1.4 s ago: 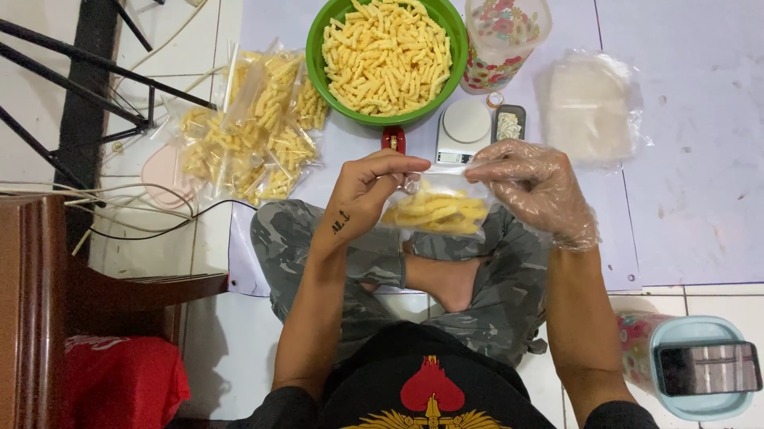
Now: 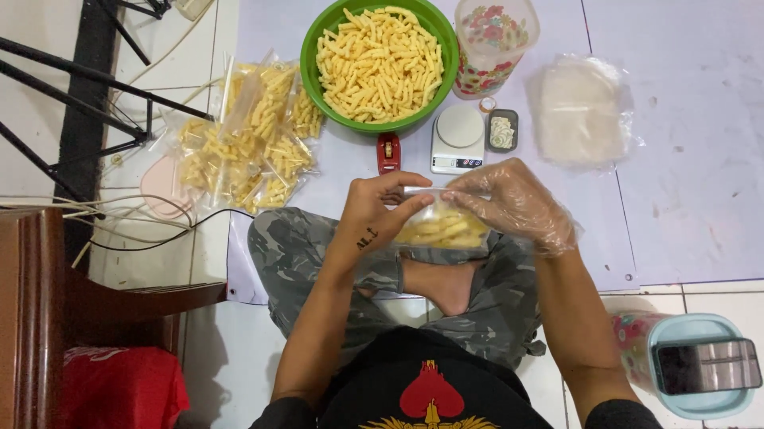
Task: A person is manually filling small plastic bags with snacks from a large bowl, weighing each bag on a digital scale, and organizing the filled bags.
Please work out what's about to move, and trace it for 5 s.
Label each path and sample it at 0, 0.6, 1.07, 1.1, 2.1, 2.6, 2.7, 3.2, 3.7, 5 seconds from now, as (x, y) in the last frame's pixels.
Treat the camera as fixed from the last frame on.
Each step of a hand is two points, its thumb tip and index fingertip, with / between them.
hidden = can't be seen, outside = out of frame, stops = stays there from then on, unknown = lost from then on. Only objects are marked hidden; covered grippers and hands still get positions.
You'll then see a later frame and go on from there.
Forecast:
clear plastic bag of yellow snacks: (439, 222) (441, 225) (438, 230) (436, 230) (431, 210) (440, 217) (440, 220) (431, 241) (445, 265) (502, 159)
left hand: (428, 199)/(431, 186) (430, 206)/(430, 185) (421, 196)/(420, 203) (421, 194)/(420, 204) (400, 191)/(410, 178) (417, 205)/(422, 192) (417, 203)/(422, 198) (407, 210)/(412, 212) (407, 241)/(413, 241) (369, 222)/(363, 205)
right hand: (453, 196)/(450, 199) (453, 194)/(453, 206) (447, 196)/(455, 209) (446, 197)/(456, 210) (486, 196)/(477, 186) (480, 192)/(475, 178) (475, 198)/(469, 184) (449, 217)/(448, 219) (487, 254)/(489, 250) (531, 153)/(526, 159)

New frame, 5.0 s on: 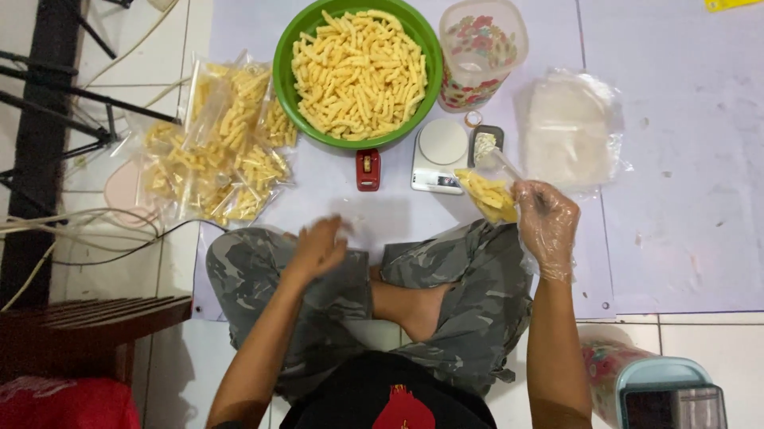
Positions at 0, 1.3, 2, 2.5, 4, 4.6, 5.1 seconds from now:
clear plastic bag of yellow snacks: (489, 191) (449, 206) (439, 204) (434, 201) (417, 234) (413, 244) (410, 247)
left hand: (346, 242)/(341, 219) (372, 186)/(375, 192) (369, 186)/(370, 195) (372, 196)/(372, 205) (409, 222)/(416, 206) (404, 230)/(382, 206) (402, 236)/(404, 234)
right hand: (522, 186)/(516, 192) (475, 202)/(474, 212) (465, 197)/(462, 208) (458, 192)/(458, 207) (425, 222)/(419, 221) (419, 229)/(412, 229) (409, 248)/(413, 241)

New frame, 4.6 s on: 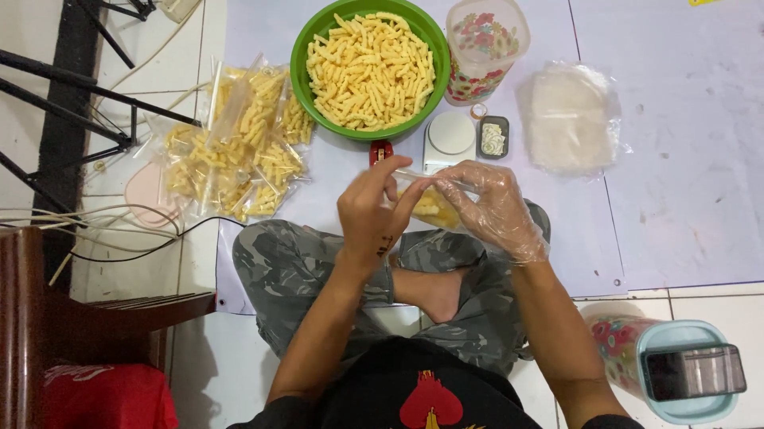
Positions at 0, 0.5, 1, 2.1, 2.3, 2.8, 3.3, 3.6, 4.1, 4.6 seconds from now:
clear plastic bag of yellow snacks: (432, 203) (427, 210) (268, 145) (312, 127) (322, 133) stops
small clear plastic bag: hidden hidden hidden hidden hidden (573, 114) (580, 100) (511, 141) (446, 142) (442, 157)
left hand: (429, 180)/(409, 158) (423, 195)/(423, 194) (256, 151)/(254, 158) (313, 147)/(298, 139) (335, 150)/(339, 173) (370, 176)/(368, 155) (387, 166)/(388, 150) (474, 167)/(445, 114) (417, 162)/(419, 156) (389, 162)/(392, 163)
right hand: (441, 178)/(434, 182) (433, 197)/(436, 191) (441, 202)/(443, 191) (513, 168)/(515, 155) (597, 135)/(599, 138) (544, 136)/(565, 128) (608, 93)/(606, 97) (540, 143)/(530, 151) (492, 181)/(486, 151) (501, 153)/(498, 158)

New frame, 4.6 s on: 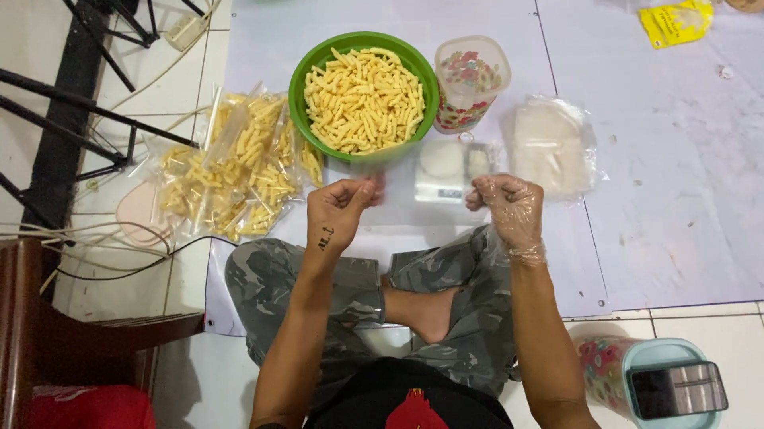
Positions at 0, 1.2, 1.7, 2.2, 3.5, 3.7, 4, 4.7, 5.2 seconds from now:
small clear plastic bag: (424, 181) (411, 164) (401, 184) (421, 294) (412, 220) (412, 228) (417, 231) (419, 287) (402, 296)
left hand: (373, 185)/(376, 186) (388, 189)/(375, 201) (412, 209)/(403, 206) (408, 270)/(401, 198) (400, 193)/(405, 188) (403, 202)/(409, 197) (404, 205)/(404, 215) (413, 280)/(400, 279) (405, 293)/(378, 279)
right hand: (479, 178)/(477, 184) (435, 180)/(440, 175) (408, 186)/(404, 187) (418, 269)/(425, 257) (433, 199)/(429, 197) (424, 204)/(441, 212) (434, 190)/(439, 221) (437, 258)/(428, 244) (416, 288)/(407, 278)

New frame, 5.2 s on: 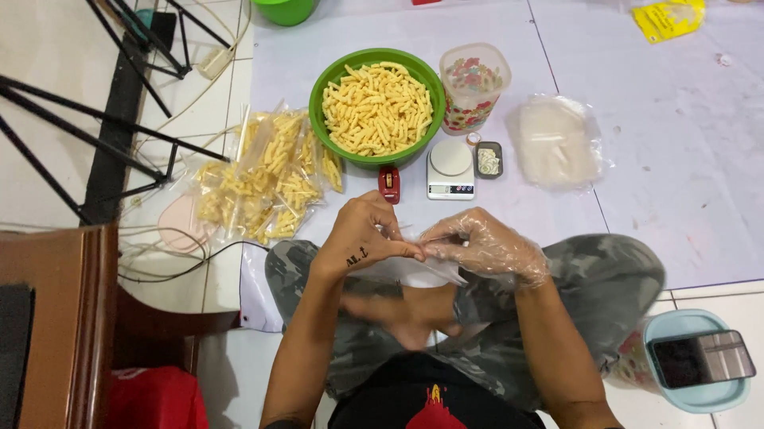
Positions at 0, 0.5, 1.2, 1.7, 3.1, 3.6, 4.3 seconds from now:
small clear plastic bag: (418, 260) (415, 234) (407, 218) (403, 204) (336, 181) (348, 122) (394, 161)
left hand: (420, 256)/(396, 245) (410, 223)/(399, 218) (408, 188)/(402, 172) (393, 189)/(371, 154) (315, 181)/(318, 158) (335, 132)/(334, 104) (381, 150)/(388, 127)
right hand: (430, 252)/(421, 246) (423, 215)/(418, 230) (422, 206)/(420, 206) (411, 192)/(405, 197) (389, 140)/(397, 138) (397, 109)/(404, 103) (390, 146)/(408, 146)

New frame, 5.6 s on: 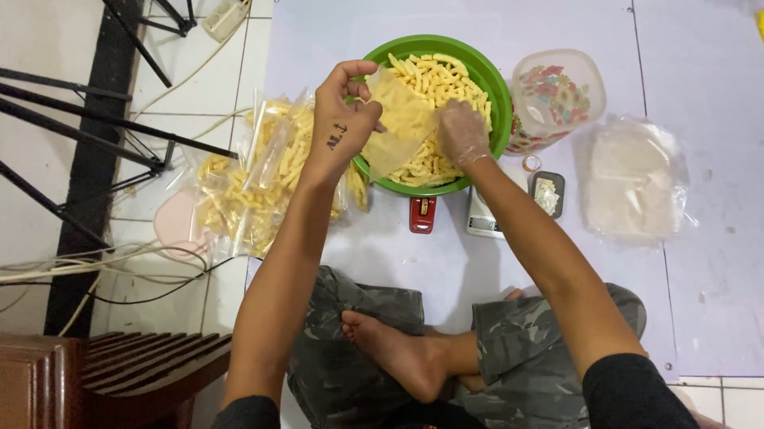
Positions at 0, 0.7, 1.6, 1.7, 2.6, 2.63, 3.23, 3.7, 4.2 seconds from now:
small clear plastic bag: (396, 124) (397, 133) (385, 130) (386, 129) (412, 137) (412, 138) (403, 128) (394, 138) (394, 141)
left hand: (374, 108)/(376, 68) (383, 119)/(380, 80) (365, 123)/(363, 90) (365, 122)/(362, 90) (393, 131)/(392, 96) (393, 130)/(392, 95) (376, 123)/(369, 93) (363, 130)/(356, 101) (364, 131)/(359, 101)
right hand: (453, 118)/(450, 120) (467, 111)/(465, 106) (469, 109)/(470, 118) (490, 140)/(485, 138) (482, 125)/(482, 122) (481, 121)/(482, 117) (468, 85)/(457, 88) (453, 143)/(443, 135) (450, 139)/(449, 129)

